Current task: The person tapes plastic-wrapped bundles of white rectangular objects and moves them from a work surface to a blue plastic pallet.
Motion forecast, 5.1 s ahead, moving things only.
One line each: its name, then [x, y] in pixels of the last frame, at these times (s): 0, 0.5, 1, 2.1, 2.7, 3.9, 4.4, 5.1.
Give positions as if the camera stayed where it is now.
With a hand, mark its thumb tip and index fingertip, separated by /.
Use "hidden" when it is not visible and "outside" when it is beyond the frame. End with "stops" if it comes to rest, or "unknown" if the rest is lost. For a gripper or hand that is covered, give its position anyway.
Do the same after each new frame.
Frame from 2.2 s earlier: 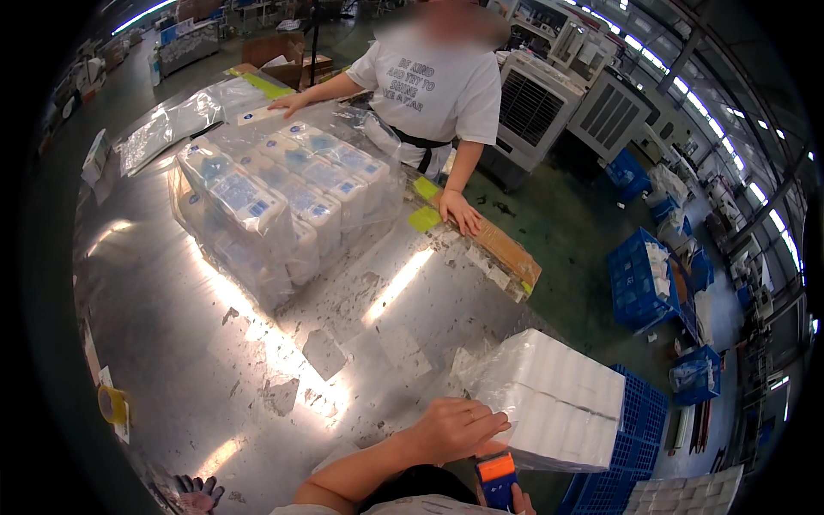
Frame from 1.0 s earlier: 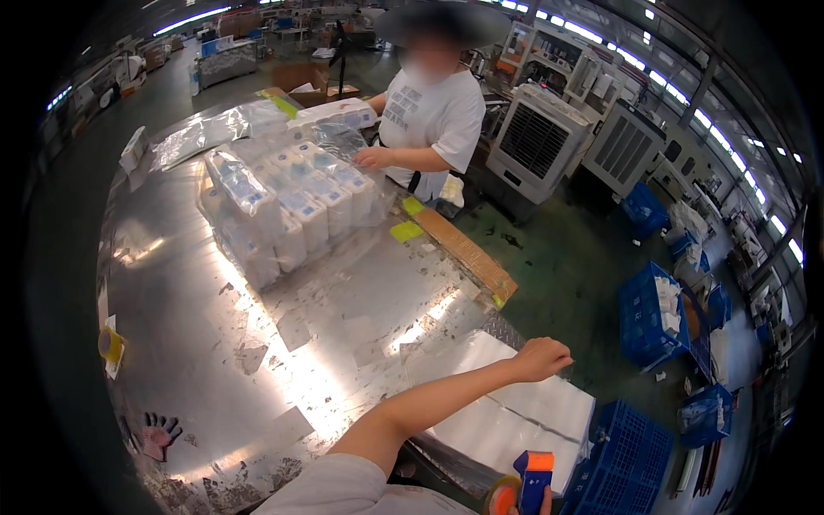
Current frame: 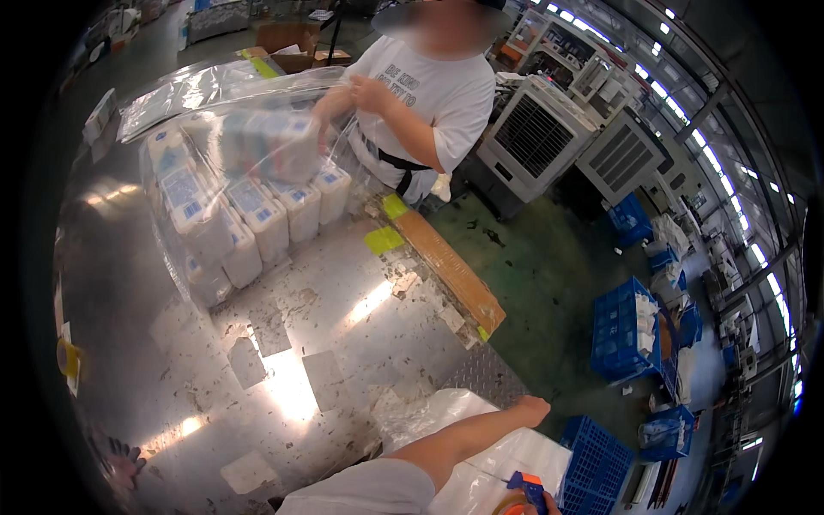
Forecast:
blue and orange tape dispenser with yellow tape roll: [525, 497] [524, 496] [520, 508] outside outside outside outside outside
left hand: [536, 427]/[534, 417] [549, 447]/[535, 437] [533, 464]/[541, 436] outside/[533, 498] outside [510, 464]/[498, 472] [477, 403]/[474, 400] outside
right hand: [531, 507]/[546, 493] [534, 504]/[546, 491] [529, 503]/[545, 492] outside outside outside outside outside

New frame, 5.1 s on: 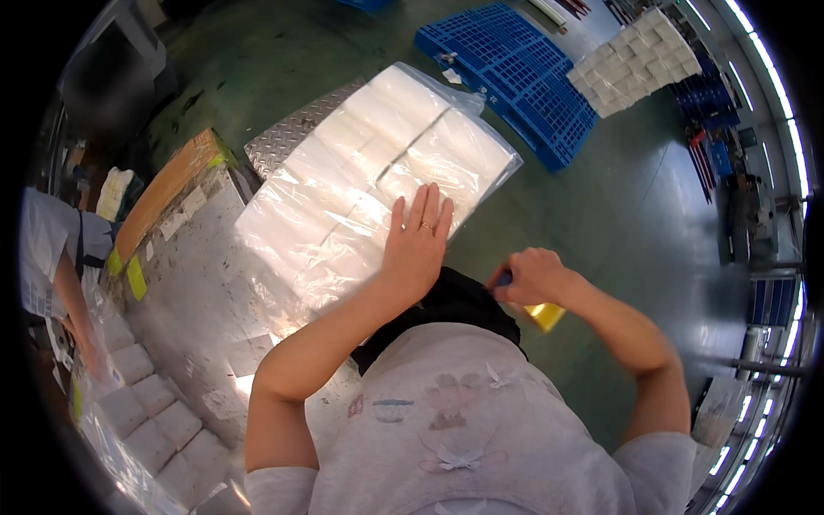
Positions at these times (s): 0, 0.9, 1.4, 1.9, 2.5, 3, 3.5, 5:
blue and orange tape dispenser with yellow tape roll: [534, 306] [479, 153] [422, 60] [378, 75] [370, 97] [408, 96] [419, 104] [425, 99]
plastic-wrapped bundle of white tissue packs: [376, 188] [376, 188] [376, 188] [376, 188] [351, 235] [356, 209] [358, 198] [358, 198]
left hand: [439, 242]/[446, 201] [441, 144]/[414, 110] [466, 149]/[435, 114] [422, 135]/[429, 148] [284, 340]/[289, 336] [274, 259]/[278, 257] [339, 213]/[331, 207] [365, 204]/[350, 182]
right hand: [506, 301]/[510, 278] [493, 143]/[483, 145] [453, 58]/[422, 56] [415, 53]/[383, 59] [404, 68]/[377, 76] [437, 75]/[406, 81] [455, 84]/[419, 86] [458, 76]/[427, 76]

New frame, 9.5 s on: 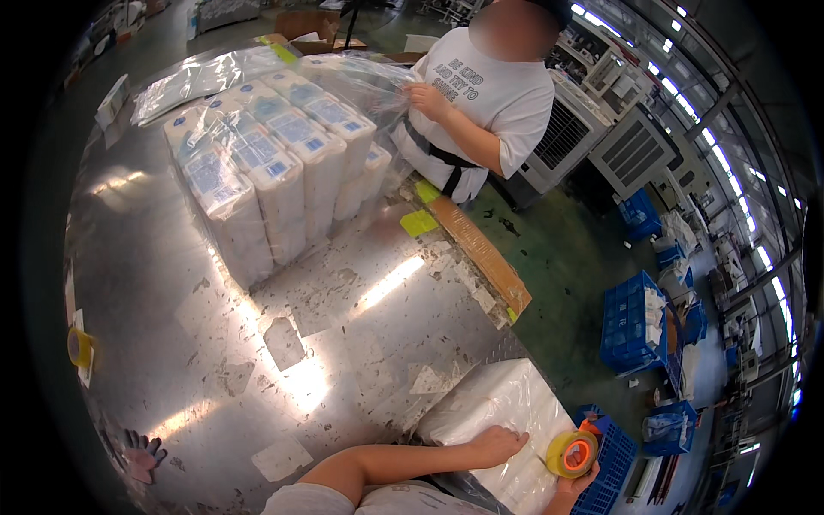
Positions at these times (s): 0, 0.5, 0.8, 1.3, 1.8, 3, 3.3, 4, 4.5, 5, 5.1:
blue and orange tape dispenser with yellow tape roll: [574, 452] [575, 451] [574, 450] [574, 450] [572, 451] [570, 450] [574, 429] [514, 427] [521, 427] [540, 439] [542, 438]
left hand: [509, 448]/[522, 434] [510, 447]/[523, 434] [510, 447]/[523, 434] [509, 447]/[523, 433] [508, 447]/[521, 434] [494, 467]/[517, 449] [495, 468]/[509, 448] [469, 380]/[480, 392] [454, 366]/[455, 373] [451, 376]/[446, 378] [440, 377]/[435, 378]
right hand: [597, 462]/[589, 447] [597, 461]/[590, 445] [597, 461]/[590, 445] [597, 460]/[589, 445] [592, 463]/[586, 449] [591, 460]/[579, 456] [587, 449]/[595, 408] [523, 453]/[523, 410] [528, 455]/[530, 409] [544, 465]/[542, 429] [545, 463]/[543, 426]

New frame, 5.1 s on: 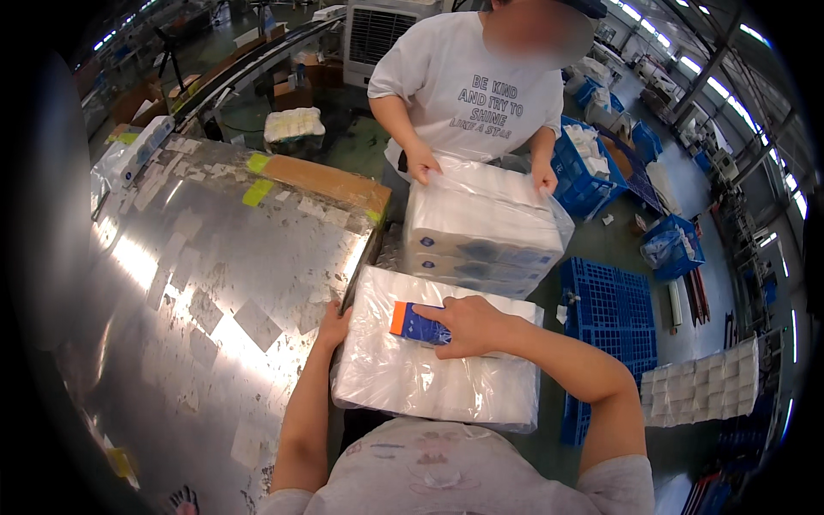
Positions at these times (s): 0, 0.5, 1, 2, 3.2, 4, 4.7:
blue and orange tape dispenser with yellow tape roll: [422, 323] [413, 325] [384, 322] [454, 332] [534, 387] [556, 394] [570, 409]
left hand: [346, 308]/[347, 312] [348, 327]/[331, 310] [438, 403]/[436, 379] [496, 390]/[487, 358] [537, 349]/[541, 364] [277, 331]/[282, 333] [528, 408]/[523, 385]
right hand: [443, 350]/[418, 310] [443, 343]/[421, 308] [435, 344]/[415, 310] [527, 358]/[504, 319] [578, 416]/[580, 374] [582, 422]/[572, 392] [556, 405]/[558, 392]

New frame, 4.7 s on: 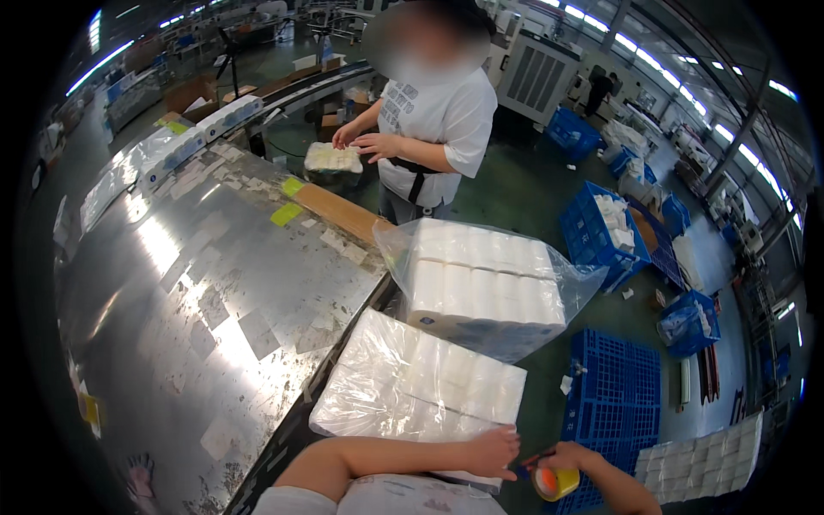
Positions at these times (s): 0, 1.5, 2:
blue and orange tape dispenser with yellow tape roll: [552, 478] [189, 457] [189, 457]
plastic-wrapped bundle of white tissue packs: [420, 398] [420, 398] [404, 401]
left hand: [506, 469]/[506, 446] [287, 405]/[279, 387] [340, 367]/[345, 360]
right hand: [537, 471]/[543, 460] [513, 396]/[489, 389] [494, 449]/[476, 437]

